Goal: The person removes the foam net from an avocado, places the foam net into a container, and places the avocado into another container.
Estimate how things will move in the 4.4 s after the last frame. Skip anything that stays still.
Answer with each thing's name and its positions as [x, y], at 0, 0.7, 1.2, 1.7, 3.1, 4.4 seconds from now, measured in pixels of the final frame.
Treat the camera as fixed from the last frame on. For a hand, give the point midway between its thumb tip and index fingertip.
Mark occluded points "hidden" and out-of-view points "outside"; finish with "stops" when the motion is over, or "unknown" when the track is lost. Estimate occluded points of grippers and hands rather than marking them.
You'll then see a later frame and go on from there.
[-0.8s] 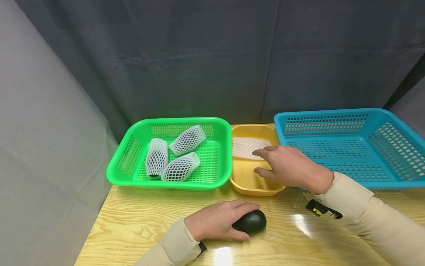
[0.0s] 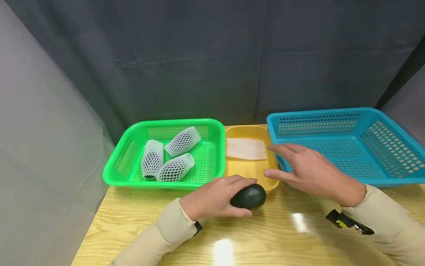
dark green avocado: [248, 197] [265, 162] [272, 148] [288, 142] [307, 167] [304, 174]
left hand: [259, 196] [275, 163] [281, 148] [298, 144] [313, 171] [313, 174]
right hand: [272, 159] [297, 153] [303, 148] [308, 144] [323, 144] [321, 146]

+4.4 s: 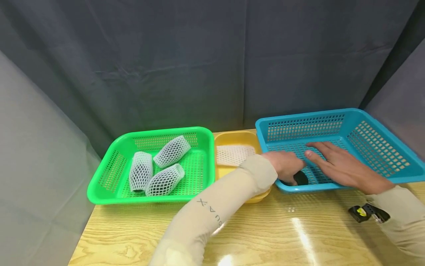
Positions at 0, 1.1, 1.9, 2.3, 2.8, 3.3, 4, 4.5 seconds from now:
left hand: [304, 177] [285, 159] [255, 152] [236, 151] [217, 152] [195, 157] [178, 169] [177, 179]
right hand: [310, 148] [295, 143] [269, 147] [260, 148] [248, 153] [240, 154] [224, 156] [214, 159]

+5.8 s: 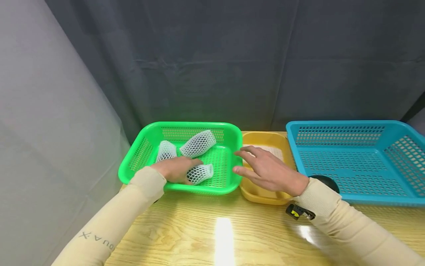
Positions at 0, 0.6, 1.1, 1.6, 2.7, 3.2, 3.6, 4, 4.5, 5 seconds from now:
dark green avocado: [193, 174] [194, 170] [193, 166] [195, 162] [207, 158] [217, 164] [229, 171] [235, 173] [243, 183] [248, 198]
white foam net: [197, 174] [198, 169] [196, 165] [198, 161] [213, 157] [225, 163] [238, 170] [245, 172] [253, 183] [260, 197]
left hand: [206, 174] [207, 169] [206, 164] [207, 161] [217, 157] [228, 162] [240, 168] [245, 171] [254, 182] [258, 196]

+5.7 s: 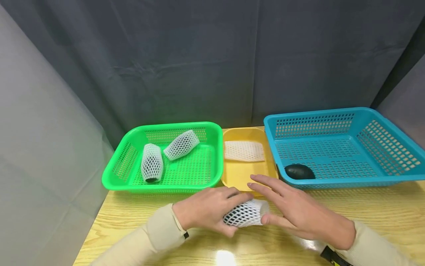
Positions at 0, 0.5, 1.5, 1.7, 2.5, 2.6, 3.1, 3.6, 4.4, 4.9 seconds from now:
right hand: [261, 200] [252, 210] [250, 213] [249, 212] [253, 210] [254, 210] [256, 210] [259, 208] [268, 209] unknown

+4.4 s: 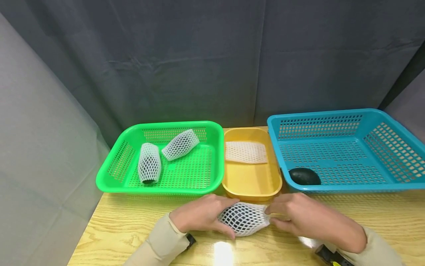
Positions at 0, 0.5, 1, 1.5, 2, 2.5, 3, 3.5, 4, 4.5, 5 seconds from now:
dark green avocado: [237, 218] [237, 218] [239, 219] [241, 218] [242, 218] [243, 218] [244, 218] [251, 218] [258, 217] [266, 217] [263, 219]

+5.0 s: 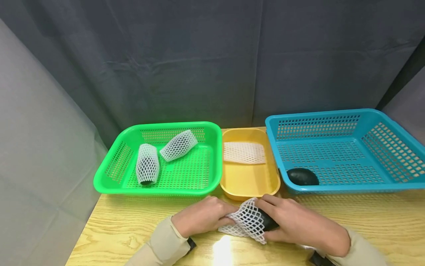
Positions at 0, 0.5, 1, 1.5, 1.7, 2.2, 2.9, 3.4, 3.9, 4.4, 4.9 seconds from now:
dark green avocado: [262, 219] [259, 221] [260, 220] [261, 221] [262, 221] [267, 221] [270, 221] stops
white foam net: [244, 219] [243, 221] [243, 221] [243, 221] [244, 221] [244, 220] [239, 218] [236, 217] [235, 216] [235, 216] [233, 213]
left hand: [244, 220] [242, 220] [242, 220] [242, 220] [242, 219] [242, 217] [240, 212] [237, 210] [234, 207] [230, 208] [226, 205]

